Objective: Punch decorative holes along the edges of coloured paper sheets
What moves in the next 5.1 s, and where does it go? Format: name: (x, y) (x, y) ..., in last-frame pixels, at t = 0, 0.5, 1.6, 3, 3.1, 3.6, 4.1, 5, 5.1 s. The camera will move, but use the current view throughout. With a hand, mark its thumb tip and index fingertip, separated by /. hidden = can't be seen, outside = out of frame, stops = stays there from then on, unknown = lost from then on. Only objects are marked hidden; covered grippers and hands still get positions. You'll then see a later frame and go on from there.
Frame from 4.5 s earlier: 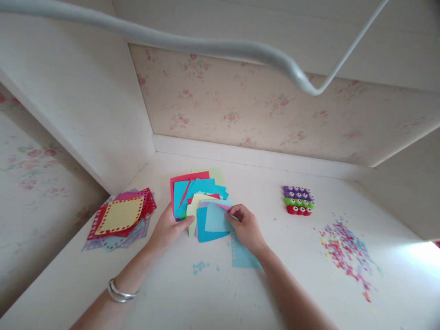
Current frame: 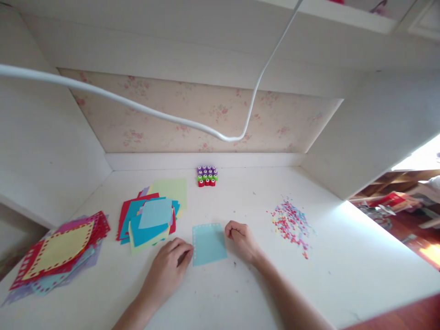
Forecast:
light blue paper sheet with punched edges: (210, 244) (210, 244) (202, 240) (204, 245) stops
red craft punch: (212, 183) (212, 183) (214, 189) (218, 230) (218, 230) (216, 235) (215, 233) (213, 243) (213, 244)
left hand: (192, 250)/(195, 253) (192, 251)/(196, 253) (190, 246)/(197, 236) (195, 245)/(196, 228) (197, 246)/(196, 227) (195, 240)/(198, 237) (195, 240)/(198, 236) (198, 239)/(200, 234) (198, 239)/(200, 232)
right hand: (234, 236)/(229, 239) (232, 234)/(225, 237) (218, 193)/(214, 191) (223, 220)/(221, 230) (221, 221)/(221, 233) (222, 237)/(217, 236) (223, 236)/(216, 233) (220, 245)/(215, 241) (222, 235)/(217, 233)

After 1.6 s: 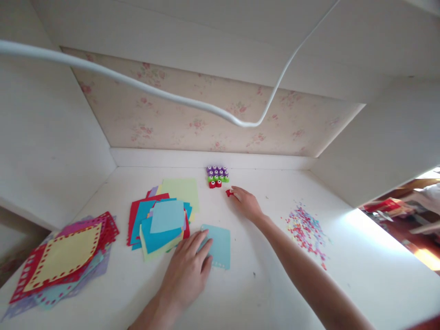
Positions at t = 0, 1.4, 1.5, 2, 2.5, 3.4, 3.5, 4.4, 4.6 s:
light blue paper sheet with punched edges: (216, 246) (219, 252) (220, 251) (218, 254) (220, 255) (220, 254) (221, 254) (221, 250) (222, 249)
red craft punch: (230, 192) (241, 240) (240, 240) (241, 246) (240, 245) (239, 256) (239, 257) (235, 260) (235, 260)
left hand: (208, 255)/(215, 243) (213, 253)/(213, 234) (214, 254)/(213, 234) (213, 248)/(216, 245) (214, 249)/(216, 243) (216, 247)/(218, 242) (216, 247)/(218, 240) (219, 261)/(220, 245) (220, 261)/(220, 245)
right hand: (233, 196)/(227, 194) (242, 227)/(239, 237) (240, 228)/(238, 240) (242, 247)/(235, 244) (244, 246)/(235, 241) (242, 256)/(234, 250) (244, 245)/(235, 241) (232, 231)/(238, 243) (229, 227)/(235, 238)

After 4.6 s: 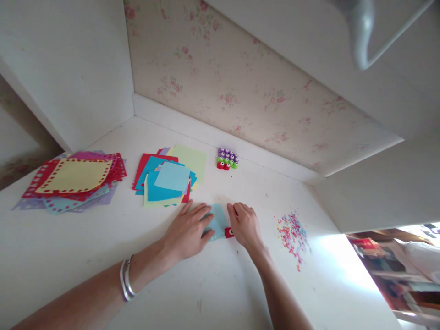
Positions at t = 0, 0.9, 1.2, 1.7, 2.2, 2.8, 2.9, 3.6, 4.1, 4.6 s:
red craft punch: (230, 233) (227, 233) (228, 233) (233, 236) (271, 212) (272, 207) (272, 207) (271, 203) stops
red craft punch: (226, 167) (226, 167) (226, 167) (226, 167) (226, 167) (226, 167) (226, 167) (226, 167) (227, 166) (234, 203)
left hand: (213, 230)/(216, 218) (214, 230)/(216, 217) (213, 230)/(216, 218) (206, 226)/(212, 217) (210, 227)/(215, 218) (210, 228)/(214, 221) (209, 228)/(214, 220) (208, 226)/(211, 225) (203, 220)/(204, 206) (200, 218)/(209, 208)
right hand: (230, 206)/(231, 217) (225, 211)/(225, 220) (230, 209)/(228, 217) (237, 233)/(231, 234) (278, 210)/(271, 212) (275, 200)/(275, 208) (275, 200)/(274, 207) (264, 192)/(260, 190) (229, 168)/(226, 163) (235, 203)/(233, 199)

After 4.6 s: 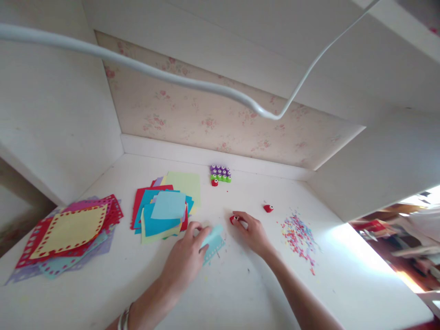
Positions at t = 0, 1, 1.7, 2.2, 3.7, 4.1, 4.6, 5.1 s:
light blue paper sheet with punched edges: (212, 244) (222, 247) stops
red craft punch: (234, 219) (242, 237) (240, 239) (240, 239) (243, 237) (242, 239) (239, 246) (238, 247)
left hand: (204, 244)/(211, 231) (220, 248)/(221, 238) (219, 247)/(221, 236) (220, 247)/(222, 237) (220, 248)/(221, 236) (220, 247)/(221, 236) (219, 246)/(221, 235) (221, 258)/(221, 242)
right hand: (235, 220)/(233, 215) (245, 237)/(242, 233) (241, 242)/(239, 236) (242, 241)/(240, 236) (245, 238)/(243, 234) (243, 242)/(241, 237) (244, 237)/(239, 236) (233, 227)/(238, 240)

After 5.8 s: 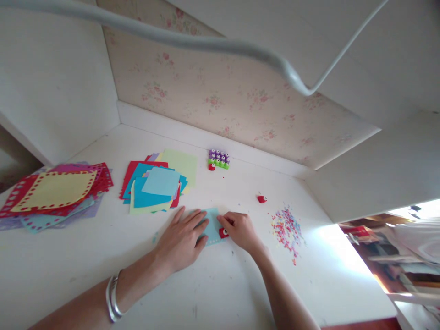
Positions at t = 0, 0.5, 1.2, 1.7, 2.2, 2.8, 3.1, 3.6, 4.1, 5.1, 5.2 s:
red craft punch: (223, 233) (224, 232) (223, 233) (222, 232) (236, 233) (239, 230) (258, 209) (272, 202) (268, 198) stops
red craft punch: (211, 167) (211, 167) (211, 167) (211, 167) (211, 167) (211, 167) (211, 167) (211, 167) (211, 167) (216, 174) (216, 180)
left hand: (207, 236)/(211, 222) (206, 236)/(211, 223) (207, 235)/(211, 223) (207, 237)/(210, 223) (204, 236)/(209, 224) (204, 235)/(210, 224) (202, 233)/(210, 225) (202, 234)/(210, 225) (202, 234)/(210, 224) (197, 226)/(202, 208) (196, 226)/(202, 214)
right hand: (220, 217)/(225, 230) (226, 205)/(228, 218) (222, 210)/(222, 219) (222, 210)/(222, 217) (239, 206)/(239, 219) (244, 233)/(238, 228) (263, 212)/(259, 207) (276, 205)/(270, 202) (269, 200)/(268, 192) (216, 175)/(213, 173) (219, 181)/(216, 178)

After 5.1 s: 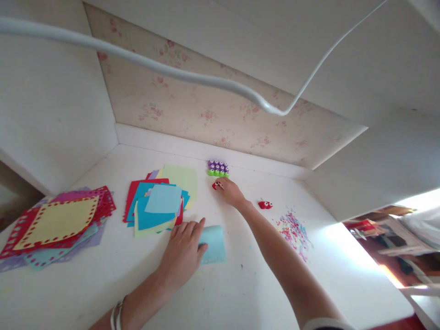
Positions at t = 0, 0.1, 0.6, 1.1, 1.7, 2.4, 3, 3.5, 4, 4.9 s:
red craft punch: (217, 185) (218, 191) (238, 226) (233, 236) (231, 237) (226, 240) (225, 238) (225, 240) (224, 240) (246, 236)
left hand: (204, 243)/(207, 223) (202, 243)/(207, 229) (210, 238)/(207, 217) (210, 239)/(210, 224) (209, 237)/(208, 222) (211, 241)/(212, 225) (214, 253)/(216, 238) stops
right hand: (217, 186)/(214, 184) (221, 193)/(218, 190) (241, 230)/(237, 224) (236, 238)/(233, 232) (234, 241)/(231, 235) (231, 247)/(224, 240) (234, 241)/(225, 236) (231, 247)/(224, 239) (228, 245)/(220, 251) (253, 235)/(253, 228)

